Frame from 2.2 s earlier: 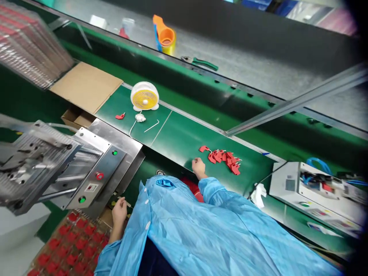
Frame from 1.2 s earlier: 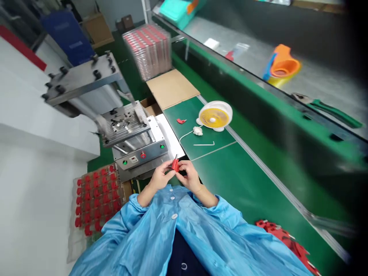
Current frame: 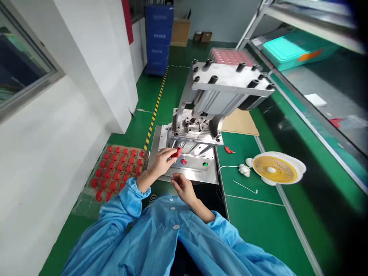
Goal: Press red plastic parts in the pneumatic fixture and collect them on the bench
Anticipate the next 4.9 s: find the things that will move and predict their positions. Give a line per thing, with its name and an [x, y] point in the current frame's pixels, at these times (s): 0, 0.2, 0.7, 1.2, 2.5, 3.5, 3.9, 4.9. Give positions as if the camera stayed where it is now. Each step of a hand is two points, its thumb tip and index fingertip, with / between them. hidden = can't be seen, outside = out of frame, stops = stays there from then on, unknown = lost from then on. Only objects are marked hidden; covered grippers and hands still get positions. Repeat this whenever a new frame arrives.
red plastic part with metal pin: [177, 153] [192, 134] [197, 127] [196, 127] stops
left hand: [176, 157]/[179, 151] [190, 138]/[194, 135] [196, 132]/[196, 131] [195, 131]/[196, 130] [188, 132]/[188, 126] [160, 156]/[161, 155] [190, 134]/[191, 134] [196, 132]/[196, 125]
right hand: [172, 180]/[173, 177] [185, 179]/[185, 176] [204, 173]/[201, 170] [203, 170]/[200, 167] [202, 174]/[200, 173] [207, 163]/[210, 160] [217, 135]/[222, 129] [210, 133]/[213, 128]

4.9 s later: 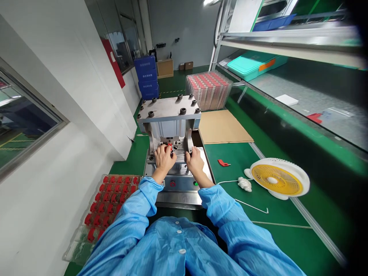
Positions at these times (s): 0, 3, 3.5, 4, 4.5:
red plastic part with metal pin: [168, 149] [58, 227] [46, 227] [87, 219] [87, 219]
left hand: [172, 154]/[171, 148] [88, 239]/[92, 234] [91, 238]/[94, 236] unknown

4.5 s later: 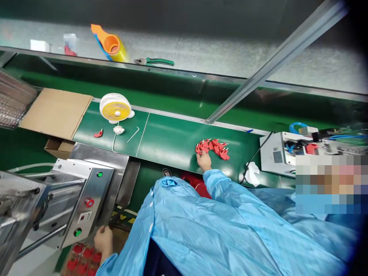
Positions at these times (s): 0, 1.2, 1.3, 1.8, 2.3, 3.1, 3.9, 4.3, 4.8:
red plastic part with metal pin: [200, 150] [94, 207] [84, 217] [28, 235] [32, 219] [28, 219] [31, 216] stops
left hand: [110, 219]/[110, 218] [90, 220]/[80, 210] [80, 231]/[69, 223] [16, 249]/[5, 249] [20, 227]/[21, 224] [17, 233]/[15, 226] [92, 234]/[79, 241] [90, 235]/[82, 240] outside
right hand: [198, 154]/[200, 153] [85, 225]/[82, 217] [73, 238]/[69, 231] [67, 239]/[62, 228] [79, 214]/[77, 205] [79, 208]/[80, 202] [112, 175]/[111, 171] [112, 175]/[111, 170] [50, 177]/[53, 166]

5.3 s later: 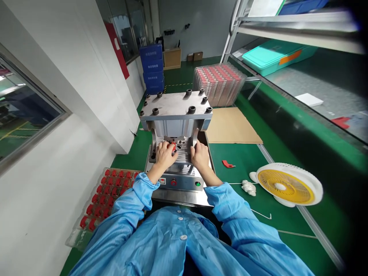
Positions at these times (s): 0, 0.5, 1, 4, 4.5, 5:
red plastic part with metal pin: [173, 147] [172, 148] [171, 149] [117, 249] [114, 247] hidden
left hand: [175, 152]/[174, 148] [176, 152]/[173, 147] [175, 151]/[173, 148] [127, 261]/[129, 261] [142, 255]/[144, 255] [164, 235]/[163, 235]

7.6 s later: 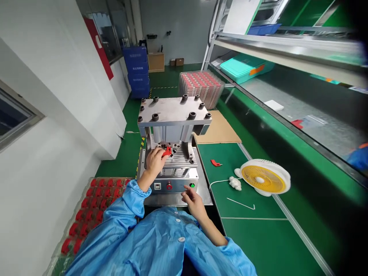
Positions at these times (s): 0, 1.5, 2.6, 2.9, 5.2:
red plastic part with metal pin: [167, 153] [165, 153] [165, 151] [165, 150] [105, 275]
left hand: [166, 155]/[166, 152] [132, 174]/[129, 170] [170, 155]/[167, 151] [169, 155]/[166, 151] outside
right hand: [183, 193]/[182, 187] [204, 173]/[205, 170] [186, 151]/[189, 141] [186, 151]/[188, 141] unknown

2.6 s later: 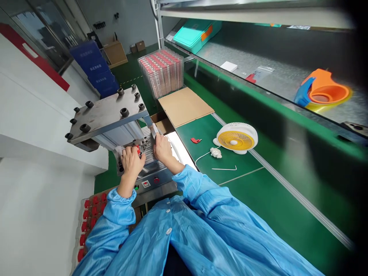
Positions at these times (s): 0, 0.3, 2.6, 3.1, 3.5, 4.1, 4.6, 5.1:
red plastic part with metal pin: [138, 151] [137, 151] outside outside hidden hidden hidden hidden
red plastic part with metal pin: hidden hidden hidden hidden hidden outside outside [201, 222]
left hand: [142, 154]/[138, 151] [141, 155]/[137, 152] outside unknown

